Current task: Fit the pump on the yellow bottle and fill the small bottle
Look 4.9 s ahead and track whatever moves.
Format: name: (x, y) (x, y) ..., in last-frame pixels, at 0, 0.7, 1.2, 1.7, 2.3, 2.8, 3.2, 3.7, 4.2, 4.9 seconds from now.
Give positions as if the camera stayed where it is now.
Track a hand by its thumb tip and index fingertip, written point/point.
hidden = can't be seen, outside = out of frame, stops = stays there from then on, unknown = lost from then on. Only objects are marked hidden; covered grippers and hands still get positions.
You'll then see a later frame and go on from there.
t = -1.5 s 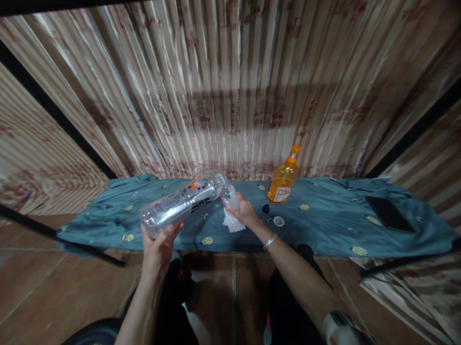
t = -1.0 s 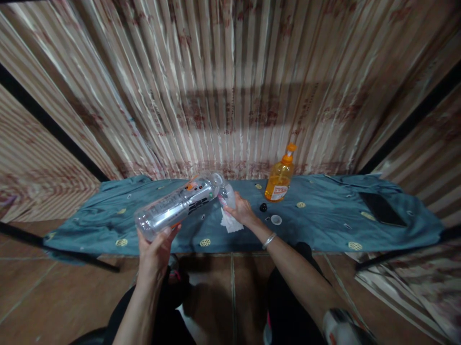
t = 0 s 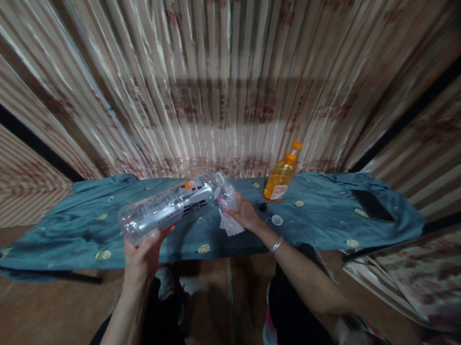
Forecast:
left hand: (162, 226)/(148, 205) (165, 228)/(153, 214) (166, 229)/(154, 218) (168, 228)/(151, 210) (167, 229)/(143, 206) (168, 230)/(148, 210) (167, 229)/(148, 210) (168, 230)/(150, 213) (167, 229)/(147, 209) (168, 229)/(147, 210)

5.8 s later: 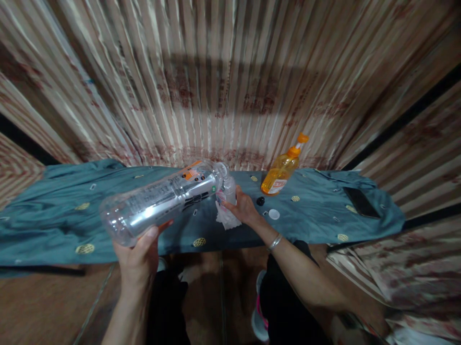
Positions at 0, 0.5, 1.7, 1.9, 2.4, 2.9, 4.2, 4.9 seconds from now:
large clear plastic bottle with orange label: (161, 199) (161, 200) (161, 199) (161, 199) (161, 199) (163, 199) (175, 198) (173, 196)
left hand: (162, 222)/(134, 196) (162, 222)/(133, 197) (163, 223)/(133, 195) (164, 223)/(131, 194) (163, 222)/(134, 196) (163, 222)/(136, 199) (165, 221)/(147, 207) (162, 220)/(142, 202)

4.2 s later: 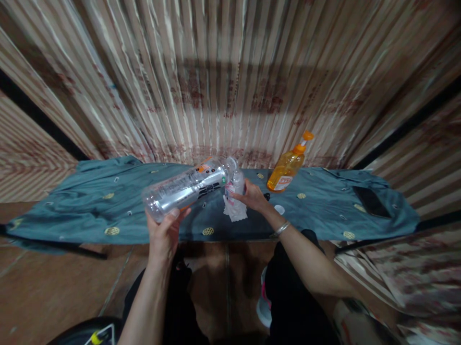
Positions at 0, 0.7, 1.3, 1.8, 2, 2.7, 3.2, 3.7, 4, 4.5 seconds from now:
left hand: (180, 206)/(165, 195) (178, 205)/(161, 191) (175, 199)/(164, 188) (178, 202)/(162, 188) (177, 201)/(161, 187) (177, 204)/(158, 190) (178, 206)/(158, 189) (178, 207)/(153, 189) (177, 207)/(158, 190) (178, 209)/(157, 188)

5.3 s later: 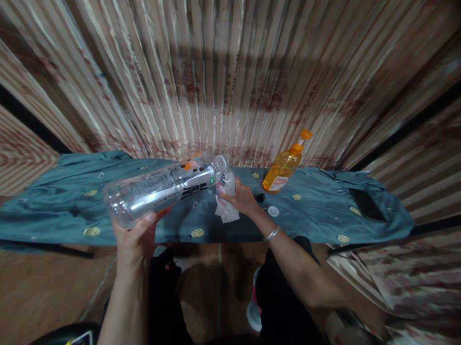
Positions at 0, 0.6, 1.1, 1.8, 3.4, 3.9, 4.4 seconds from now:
large clear plastic bottle with orange label: (163, 189) (162, 188) (162, 188) (163, 189) (169, 197) stops
left hand: (161, 211)/(138, 188) (161, 211)/(141, 193) (159, 212)/(134, 188) (161, 212)/(133, 187) (161, 218)/(124, 198) (165, 219)/(129, 197) (165, 219)/(128, 196)

